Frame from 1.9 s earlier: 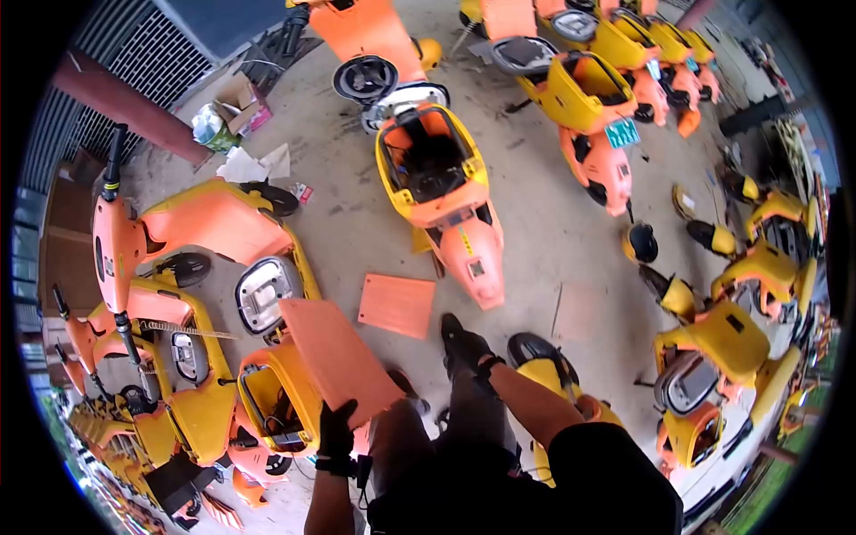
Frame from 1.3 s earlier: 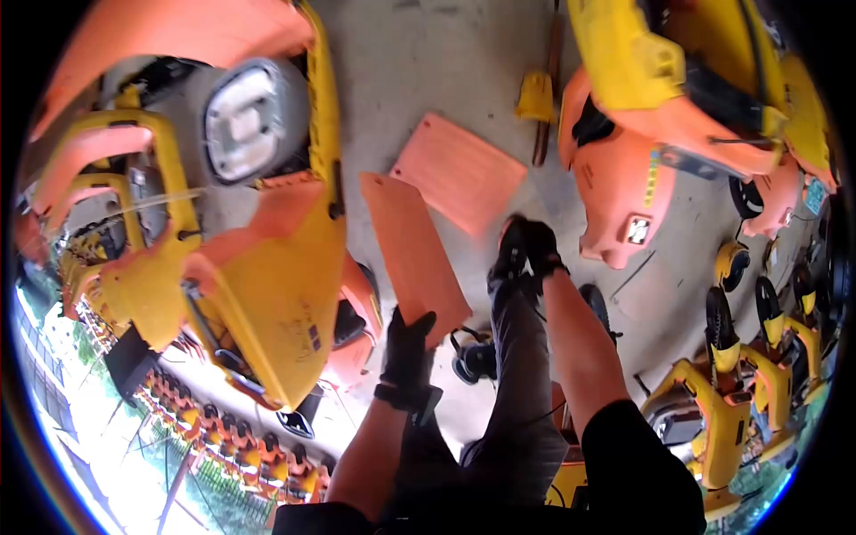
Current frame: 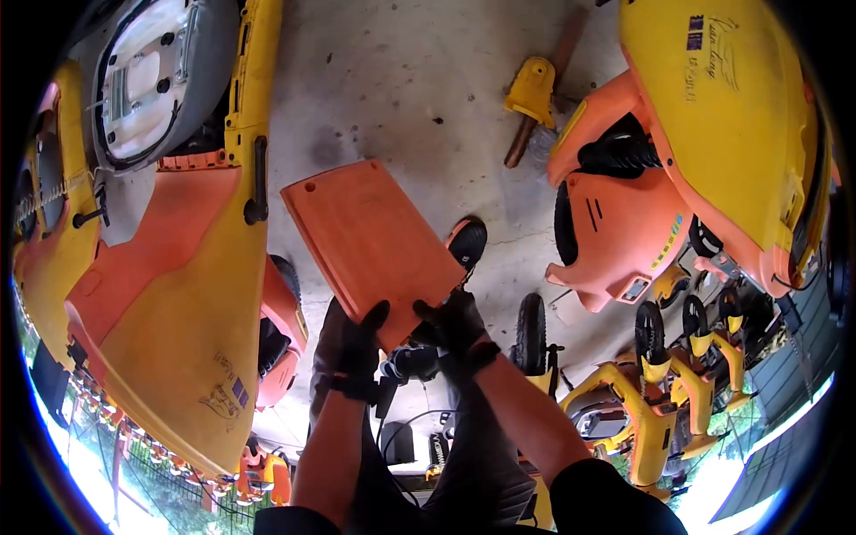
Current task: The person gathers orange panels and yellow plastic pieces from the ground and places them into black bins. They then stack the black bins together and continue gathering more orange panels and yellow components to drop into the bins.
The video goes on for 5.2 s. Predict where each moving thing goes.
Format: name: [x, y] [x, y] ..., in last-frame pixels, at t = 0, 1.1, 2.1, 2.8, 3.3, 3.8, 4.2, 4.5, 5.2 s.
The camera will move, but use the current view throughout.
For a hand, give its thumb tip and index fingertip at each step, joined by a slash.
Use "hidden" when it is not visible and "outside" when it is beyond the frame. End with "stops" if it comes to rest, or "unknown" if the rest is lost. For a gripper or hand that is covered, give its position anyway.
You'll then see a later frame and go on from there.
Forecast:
orange plastic panel: [374, 247] [367, 248] [403, 337] hidden [770, 452] [793, 380] [813, 341] [822, 333] hidden
orange plastic panel: [370, 254] [353, 252] [364, 315] [713, 459] [765, 362] [787, 313] [805, 276] [814, 274] [828, 257]
yellow forked plastic cover: [532, 91] [502, 184] [503, 366] hidden hidden [794, 392] [818, 350] [818, 291] [830, 297]
left hand: [386, 306]/[370, 278] [380, 311]/[358, 294] [404, 426]/[374, 374] unknown
right hand: [428, 300]/[432, 288] [472, 192]/[474, 187] [559, 319]/[568, 309] unknown

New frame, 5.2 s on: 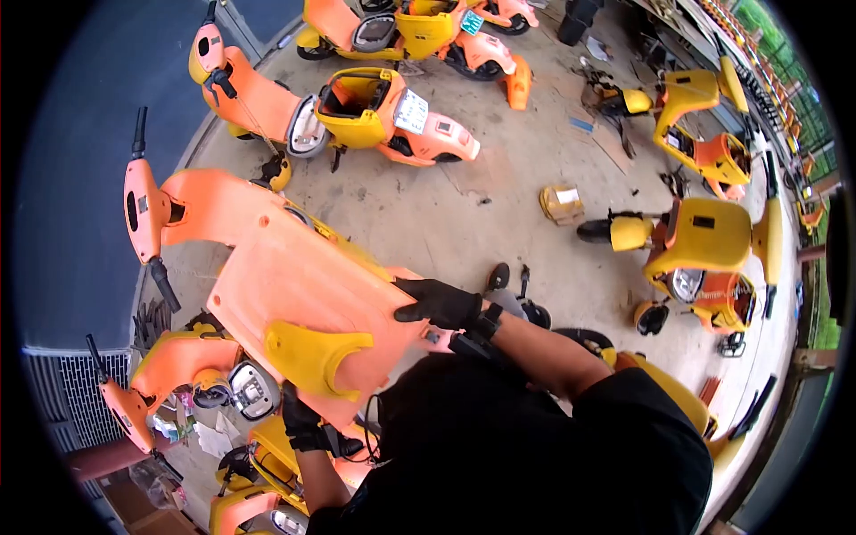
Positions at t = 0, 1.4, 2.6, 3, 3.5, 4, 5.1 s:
orange plastic panel: [310, 305] [428, 277] [325, 463] outside outside outside outside
orange plastic panel: [310, 309] hidden [328, 462] outside outside outside outside
yellow forked plastic cover: [313, 354] [476, 290] [349, 453] outside [301, 532] outside outside
left hand: [285, 376]/[304, 358] [427, 291]/[432, 295] [375, 472]/[356, 458] outside outside outside outside
right hand: [399, 313]/[383, 291] [486, 214]/[490, 213] [364, 409]/[317, 404] outside [306, 518]/[312, 515] outside outside

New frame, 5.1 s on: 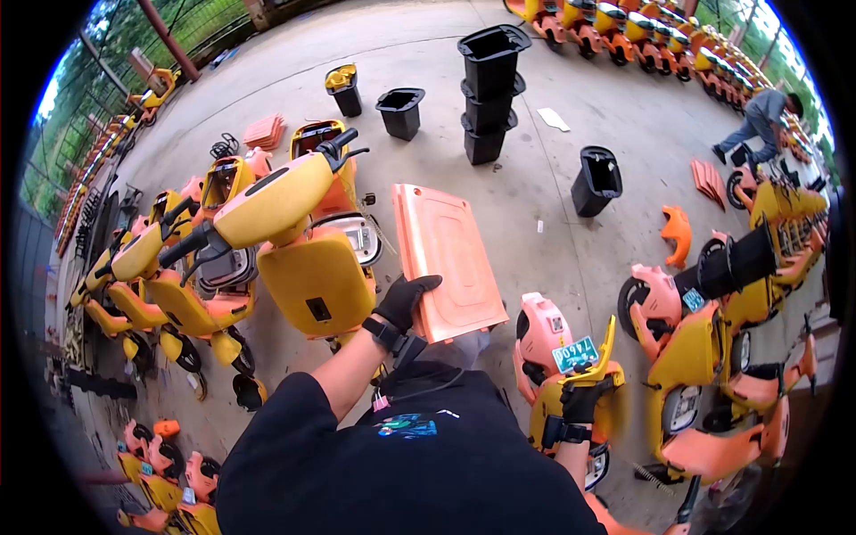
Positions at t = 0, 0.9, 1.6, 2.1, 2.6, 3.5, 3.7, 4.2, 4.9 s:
orange plastic panel: [448, 261] [416, 121] [346, 81] [308, 88] [291, 88] [296, 104] [295, 96] [316, 79] [335, 51]
orange plastic panel: [441, 265] [413, 121] [345, 80] [307, 87] [291, 88] [295, 104] [295, 96] [314, 78] [333, 49]
yellow forked plastic cover: [598, 356] [506, 110] [419, 58] [387, 52] [351, 66] stops
left hand: [435, 275]/[437, 270] [414, 121]/[412, 125] [347, 70]/[344, 81] [306, 79]/[307, 88] [291, 74]/[292, 87] [292, 88]/[292, 98] [296, 82]/[292, 88] [309, 72]/[313, 78] [330, 45]/[333, 52]
right hand: [588, 363]/[581, 359] [503, 119]/[501, 117] [417, 64]/[415, 69] [385, 57]/[382, 62] [353, 74]/[355, 76] [359, 77]/[359, 77] [376, 82]/[377, 83] [408, 74]/[407, 77] [442, 66]/[443, 64]

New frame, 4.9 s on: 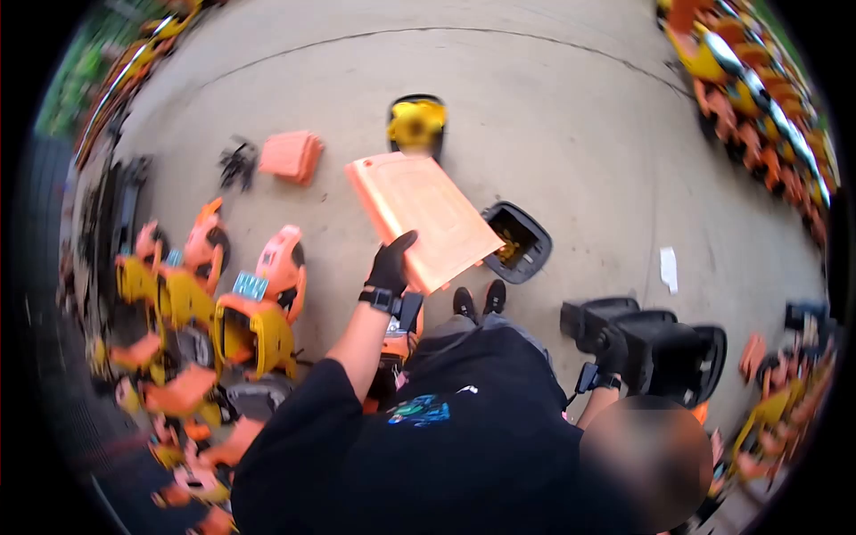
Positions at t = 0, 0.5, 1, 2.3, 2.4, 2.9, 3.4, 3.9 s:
orange plastic panel: [423, 218] [322, 212] [263, 172] [275, 146] [284, 157] stops
orange plastic panel: [417, 223] [320, 220] [261, 176] [273, 147] [282, 157] stops
left hand: [413, 232]/[416, 226] [319, 217]/[322, 217] [256, 172]/[263, 176] [272, 161]/[272, 166] [286, 171]/[287, 177] [278, 165]/[282, 171] [245, 175]/[248, 177] [248, 102]/[251, 105]
right hand: [603, 332]/[606, 325] [597, 225]/[593, 224] [406, 95]/[404, 95] [280, 126]/[286, 125] [287, 136]/[292, 131] [291, 133]/[299, 126] [322, 99]/[326, 99] [378, 105]/[380, 105]

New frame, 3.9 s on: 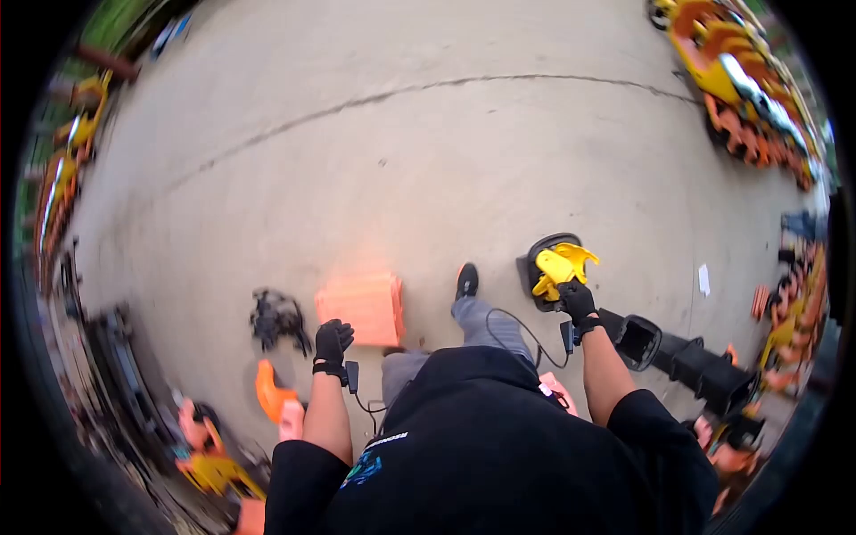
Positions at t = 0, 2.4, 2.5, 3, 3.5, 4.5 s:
left hand: [334, 316]/[339, 317] [732, 160]/[733, 159] [743, 173]/[744, 171] [757, 195]/[756, 195] [772, 235]/[770, 234] [781, 273]/[779, 272]
right hand: [555, 291]/[556, 289] [691, 272]/[692, 275] [699, 270]/[697, 273] [752, 312]/[750, 310] [750, 320]/[749, 318] [746, 343]/[743, 346]

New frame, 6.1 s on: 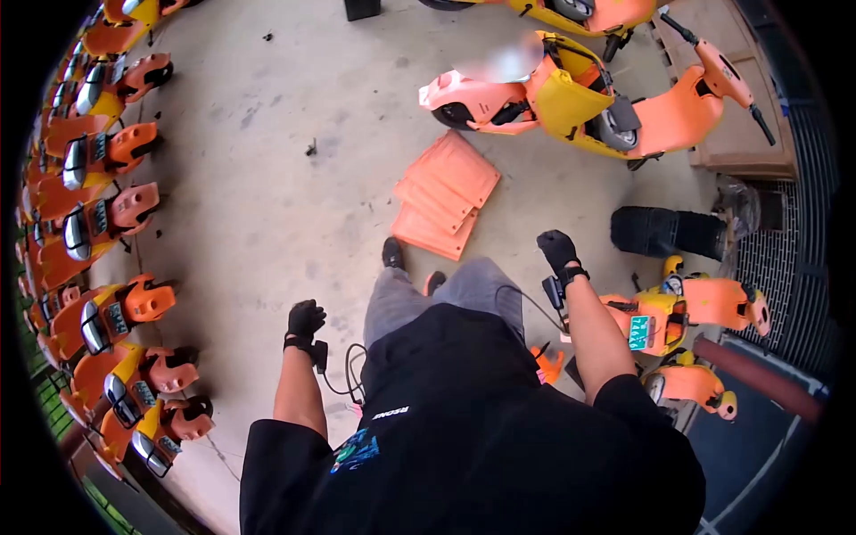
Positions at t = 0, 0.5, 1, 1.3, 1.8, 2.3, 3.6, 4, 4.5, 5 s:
stack of orange panels: [445, 194] [445, 194] [445, 194] [439, 196] [432, 213] [428, 226] [431, 225] [383, 283] [322, 486] outside
left hand: [315, 298]/[310, 304] [389, 230]/[392, 232] [431, 200]/[425, 217] [432, 206]/[427, 216] [435, 225]/[428, 237] [412, 243]/[411, 247] [429, 258]/[431, 245] [414, 330]/[397, 326] [372, 515]/[372, 494] outside
right hand: [538, 235]/[541, 236] [507, 157]/[509, 157] [471, 161]/[480, 150] [460, 163]/[466, 157] [441, 198]/[438, 184] [434, 186]/[437, 197] [433, 192]/[431, 192] [393, 215]/[396, 213] [282, 472]/[284, 449] [242, 528]/[251, 521]

